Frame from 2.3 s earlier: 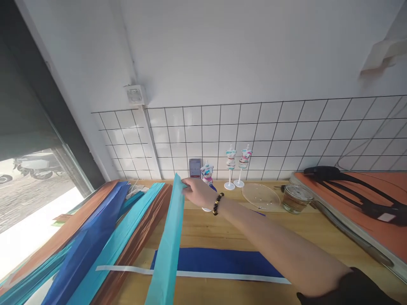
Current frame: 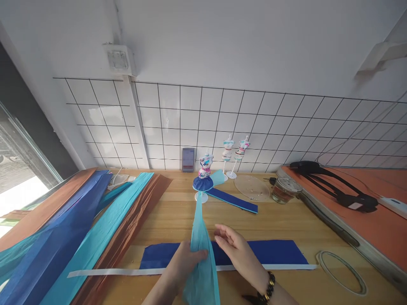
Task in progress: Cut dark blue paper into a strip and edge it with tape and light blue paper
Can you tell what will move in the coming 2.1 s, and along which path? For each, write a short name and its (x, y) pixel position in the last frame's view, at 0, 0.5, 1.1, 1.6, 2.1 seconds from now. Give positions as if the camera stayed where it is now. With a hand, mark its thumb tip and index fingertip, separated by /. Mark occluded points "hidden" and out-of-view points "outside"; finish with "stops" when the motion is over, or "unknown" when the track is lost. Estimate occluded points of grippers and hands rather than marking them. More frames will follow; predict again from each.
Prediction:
light blue paper strip: (200, 233) (199, 228) (208, 238) (212, 242) (210, 250)
left hand: (212, 252)/(212, 251) (206, 240)/(211, 247) (197, 230)/(198, 230) (204, 239)/(216, 245) (216, 270)/(229, 262)
right hand: (216, 237)/(213, 228) (198, 226)/(194, 224) (214, 259)/(205, 250) unknown

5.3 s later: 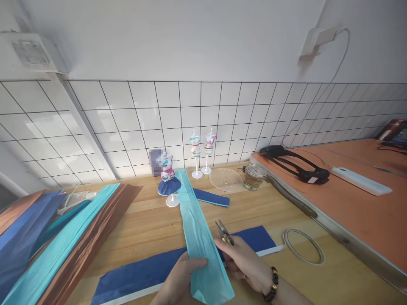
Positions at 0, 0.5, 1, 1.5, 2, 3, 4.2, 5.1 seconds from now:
light blue paper strip: (198, 233) (197, 231) (192, 229) (188, 225) (184, 225) (178, 222) (176, 223) (176, 225)
green and yellow thread snips: (225, 235) (220, 231) (221, 237) (220, 235) (219, 237) (211, 255) (207, 266) (206, 266)
left hand: (209, 260)/(213, 255) (217, 270)/(224, 265) (212, 260)/(216, 257) (208, 252)/(207, 247) (206, 249)/(202, 240) (194, 236)/(189, 228) (195, 241)/(191, 230) (195, 241)/(192, 233)
right hand: (214, 236)/(226, 249) (208, 240)/(217, 247) (210, 250)/(221, 256) (209, 245)/(213, 252) (208, 252)/(206, 242) (213, 244)/(206, 260) (210, 253)/(207, 275) (208, 253)/(209, 276)

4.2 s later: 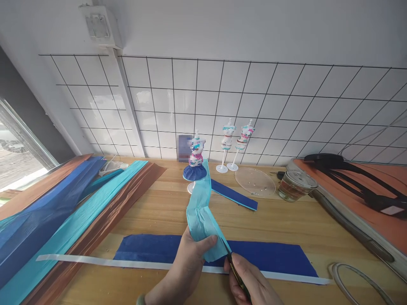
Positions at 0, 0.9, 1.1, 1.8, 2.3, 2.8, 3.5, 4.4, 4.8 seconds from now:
light blue paper strip: (200, 210) (199, 211) (199, 211) (199, 211) (199, 211) (200, 212) (203, 219) stops
left hand: (220, 235)/(213, 222) (220, 235)/(215, 225) (220, 235)/(215, 225) (220, 237)/(215, 225) (221, 236)/(216, 225) (221, 238)/(219, 231) (230, 248)/(224, 233) (230, 249)/(224, 241) (230, 249)/(225, 247)

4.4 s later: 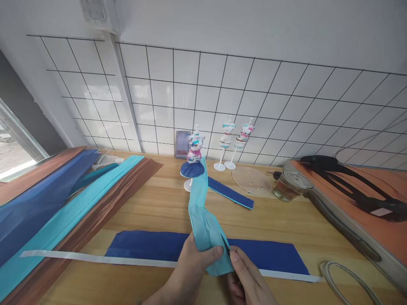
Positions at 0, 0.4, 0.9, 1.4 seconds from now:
left hand: (226, 248)/(220, 239) (227, 248)/(221, 246) (226, 248)/(222, 246) (218, 235)/(217, 229)

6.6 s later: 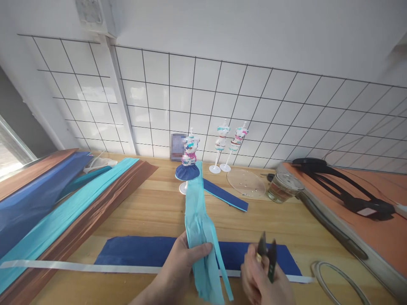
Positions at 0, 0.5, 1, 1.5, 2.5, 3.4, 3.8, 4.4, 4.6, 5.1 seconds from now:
light blue paper strip: (197, 224) (208, 235) (198, 227) (196, 225) (195, 224) (197, 229) stops
green and yellow thread snips: (267, 258) (241, 246) (236, 251) (243, 239) (224, 256) stops
left hand: (214, 244)/(213, 236) (215, 243)/(232, 247) (207, 229)/(212, 235) (212, 240)/(211, 233) (211, 239)/(210, 233) (220, 251)/(217, 240) (219, 251)/(218, 241) (220, 251)/(219, 241) (219, 251)/(218, 244) (220, 251)/(218, 247)
right hand: (241, 248)/(237, 257) (222, 253)/(226, 259) (218, 263)/(219, 250) (241, 243)/(232, 241) (227, 250)/(235, 274) stops

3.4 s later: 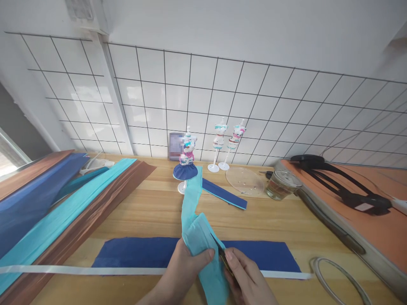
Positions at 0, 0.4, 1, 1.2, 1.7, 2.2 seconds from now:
green and yellow thread snips: (225, 259) (224, 258) (225, 256) (224, 255) (225, 256) (237, 248)
left hand: (219, 251)/(216, 240) (218, 251)/(217, 241) (219, 251)/(217, 241) (218, 251)/(217, 244) (218, 251)/(217, 246) (210, 242)/(209, 233)
right hand: (225, 249)/(233, 272) (226, 249)/(234, 273) (226, 248)/(233, 274) (225, 248)/(232, 273) (226, 248)/(232, 272) (235, 250)/(236, 270)

